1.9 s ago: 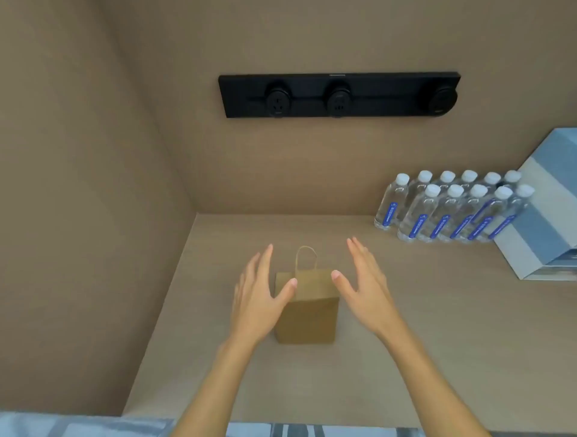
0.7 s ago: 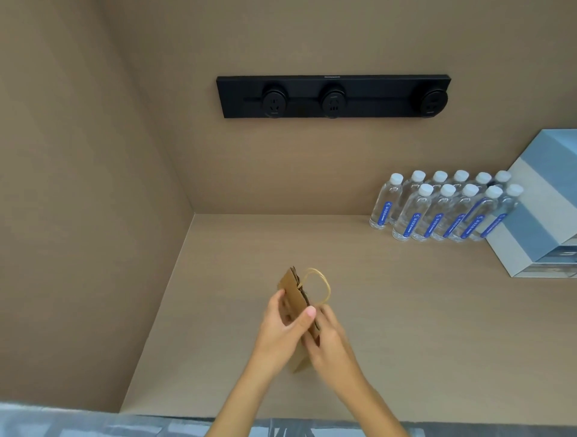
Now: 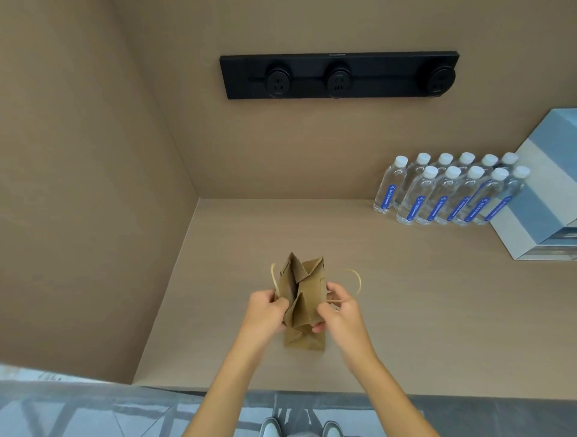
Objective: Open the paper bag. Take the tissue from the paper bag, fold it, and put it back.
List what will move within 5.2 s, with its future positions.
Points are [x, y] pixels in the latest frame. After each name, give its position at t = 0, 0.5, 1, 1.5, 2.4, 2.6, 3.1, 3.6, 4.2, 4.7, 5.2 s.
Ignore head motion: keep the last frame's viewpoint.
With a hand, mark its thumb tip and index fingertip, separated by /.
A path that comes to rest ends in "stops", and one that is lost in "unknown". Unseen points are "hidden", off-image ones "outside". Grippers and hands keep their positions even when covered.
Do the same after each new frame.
brown paper bag: [303, 300] [310, 301] [320, 310] [313, 310] [312, 305] [304, 301] [306, 310] [306, 310] [306, 310] [306, 310] [302, 298]
white tissue: hidden [309, 295] [309, 295] [309, 295] [287, 290] [283, 289] [317, 246] [321, 215] [330, 222] [330, 219] [307, 277]
left hand: [283, 306]/[291, 308] [261, 287]/[260, 298] [279, 289]/[296, 288] [273, 314]/[286, 283] [275, 307]/[286, 271] [272, 298]/[283, 262] [290, 252]/[288, 214] [289, 211]/[297, 222] [315, 246]/[314, 238] [303, 232]/[303, 237] [292, 285]/[286, 290]
right hand: [317, 304]/[314, 285] [338, 335]/[323, 300] [345, 303]/[342, 311] [347, 314]/[341, 319] [301, 327]/[300, 337] [308, 293]/[300, 299] [334, 244]/[335, 238] [355, 209]/[337, 204] [335, 242]/[338, 220] [326, 245]/[307, 233] [319, 300]/[323, 301]

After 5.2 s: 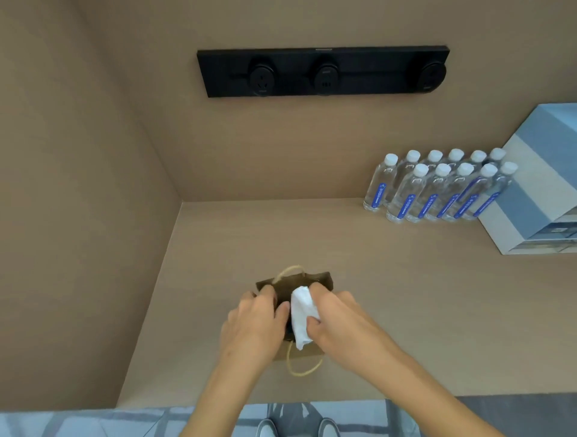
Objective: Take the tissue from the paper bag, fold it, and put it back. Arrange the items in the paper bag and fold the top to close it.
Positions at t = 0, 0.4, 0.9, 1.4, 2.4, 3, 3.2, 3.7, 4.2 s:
brown paper bag: [296, 314] [301, 326] [306, 334] [305, 331] [309, 337] [310, 329] [306, 328] [305, 330] [303, 320]
white tissue: [304, 315] [307, 308] [290, 341] [288, 340] [285, 338] hidden hidden hidden hidden
blue and white paper cup: [301, 330] [301, 330] hidden hidden hidden [299, 339] [293, 340] [291, 335] [301, 332]
left hand: [285, 299]/[278, 304] [271, 350]/[275, 295] [274, 361]/[281, 300] [272, 360]/[280, 297] [273, 361]/[282, 299] [277, 357]/[277, 296] [276, 354]/[275, 296] [276, 357]/[278, 297] [274, 359]/[272, 295]
right hand: [314, 315]/[319, 319] [325, 318]/[326, 324] [305, 351]/[309, 348] [285, 335]/[284, 331] [292, 349]/[289, 347] [303, 326]/[310, 328] [298, 336]/[297, 334] [299, 351]/[299, 360] [323, 331]/[328, 338]

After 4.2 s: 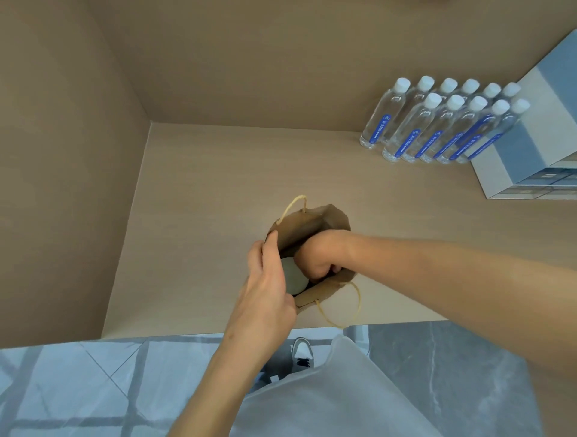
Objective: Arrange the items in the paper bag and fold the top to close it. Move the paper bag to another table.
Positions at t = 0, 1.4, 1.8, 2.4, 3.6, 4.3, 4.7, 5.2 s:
brown paper bag: [310, 256] [325, 254] [323, 252] [321, 254] [314, 264] [350, 267] [576, 380] outside
left hand: [276, 294]/[273, 230] [289, 278]/[298, 219] [286, 273]/[295, 215] [278, 233]/[280, 218] [295, 264]/[298, 251] [326, 249]/[332, 255] [544, 336]/[570, 351] outside
right hand: [320, 267]/[327, 274] [316, 270]/[308, 264] [334, 234]/[323, 249] [370, 225]/[351, 218] [331, 263]/[334, 245] [373, 265]/[371, 263] outside outside

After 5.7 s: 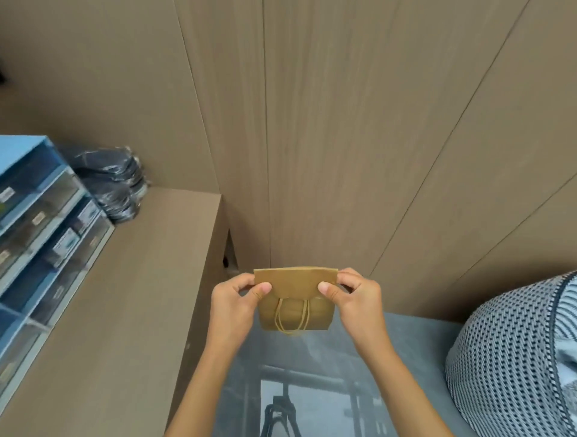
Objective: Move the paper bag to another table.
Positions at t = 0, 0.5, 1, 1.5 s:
brown paper bag: [296, 298] [246, 203] [153, 217] [113, 249]
left hand: [266, 285]/[270, 285] [223, 205]/[228, 198] [132, 230]/[137, 224] [95, 267]/[97, 258]
right hand: [319, 286]/[325, 298] [260, 195]/[261, 194] [157, 204]/[159, 203] [116, 236]/[125, 232]

